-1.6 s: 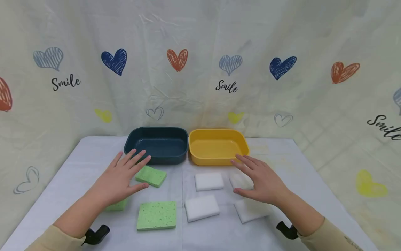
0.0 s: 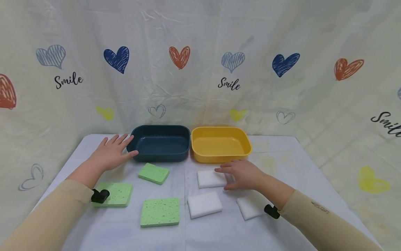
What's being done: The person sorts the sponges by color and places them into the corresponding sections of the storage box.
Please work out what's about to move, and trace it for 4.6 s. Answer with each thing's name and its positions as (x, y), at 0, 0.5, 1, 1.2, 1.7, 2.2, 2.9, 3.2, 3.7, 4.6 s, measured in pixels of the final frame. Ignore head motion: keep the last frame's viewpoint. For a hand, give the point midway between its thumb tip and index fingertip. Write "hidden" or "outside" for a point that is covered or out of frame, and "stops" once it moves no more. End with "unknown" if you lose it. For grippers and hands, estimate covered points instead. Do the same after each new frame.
white sponge: (212, 178) (212, 178) (212, 179) (212, 179) (213, 175) (212, 165) (199, 148) (187, 143) (165, 139) (149, 145)
right hand: (225, 181) (224, 181) (224, 181) (224, 181) (226, 179) (225, 170) (212, 153) (200, 147) (178, 143) (160, 148)

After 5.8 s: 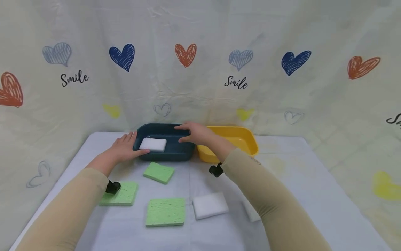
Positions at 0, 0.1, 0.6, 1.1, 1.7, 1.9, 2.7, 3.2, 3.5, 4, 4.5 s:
white sponge: (253, 182) (253, 182) (253, 182) (253, 182) (253, 182) (253, 182) (256, 177) (251, 166) (240, 158) (211, 148) (185, 143)
right hand: (181, 136) (187, 136) (221, 146) (258, 162) (265, 178) (265, 179) (267, 178) (262, 168) (251, 162) (222, 150) (195, 144)

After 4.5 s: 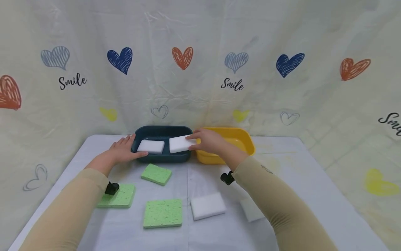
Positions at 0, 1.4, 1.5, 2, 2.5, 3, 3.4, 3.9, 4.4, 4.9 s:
white sponge: (183, 144) (175, 147) stops
white sponge: (208, 206) (208, 206) (208, 206) (208, 206) (208, 206) (208, 206) (208, 206) (208, 206) (207, 197) (206, 178)
right hand: (193, 145) (184, 145) (186, 144) (199, 147) (214, 169) (222, 191) (220, 204) (221, 208) (221, 201) (220, 183)

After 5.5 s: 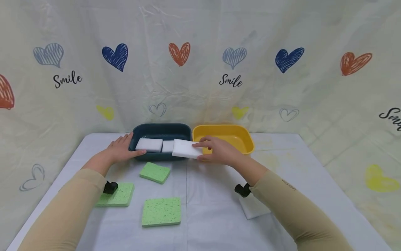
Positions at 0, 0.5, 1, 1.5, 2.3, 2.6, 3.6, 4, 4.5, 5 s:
white sponge: (188, 149) (164, 140) (152, 143) stops
white sponge: (254, 206) (254, 206) (254, 206) (254, 206) (254, 206) (254, 206) (254, 206) (259, 204) (256, 202) (248, 188)
right hand: (200, 154) (176, 144) (163, 146) (162, 145) (184, 141) (203, 150) (263, 191) (268, 205) (266, 204) (258, 190)

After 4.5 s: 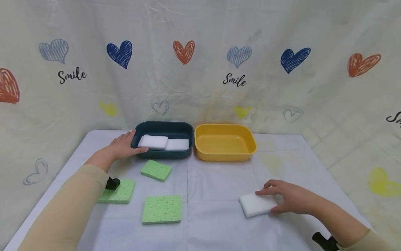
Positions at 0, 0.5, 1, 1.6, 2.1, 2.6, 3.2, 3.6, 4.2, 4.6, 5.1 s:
white sponge: (258, 204) (250, 189) (232, 163) (201, 142) (184, 140) (177, 141) stops
right hand: (268, 205) (260, 192) (244, 169) (213, 146) (193, 142) (186, 144) (184, 144) (188, 139) (213, 134) (240, 138) (255, 142)

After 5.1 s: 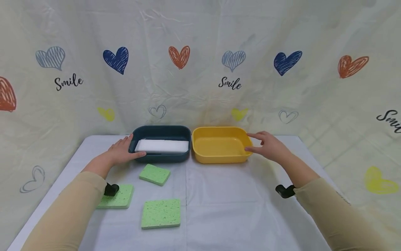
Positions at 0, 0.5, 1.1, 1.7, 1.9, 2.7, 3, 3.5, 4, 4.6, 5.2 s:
small green sponge: (155, 174) (155, 174) (155, 174) (155, 174) (155, 174) (155, 174) (154, 175) (155, 174) (156, 172) (167, 163) (194, 149)

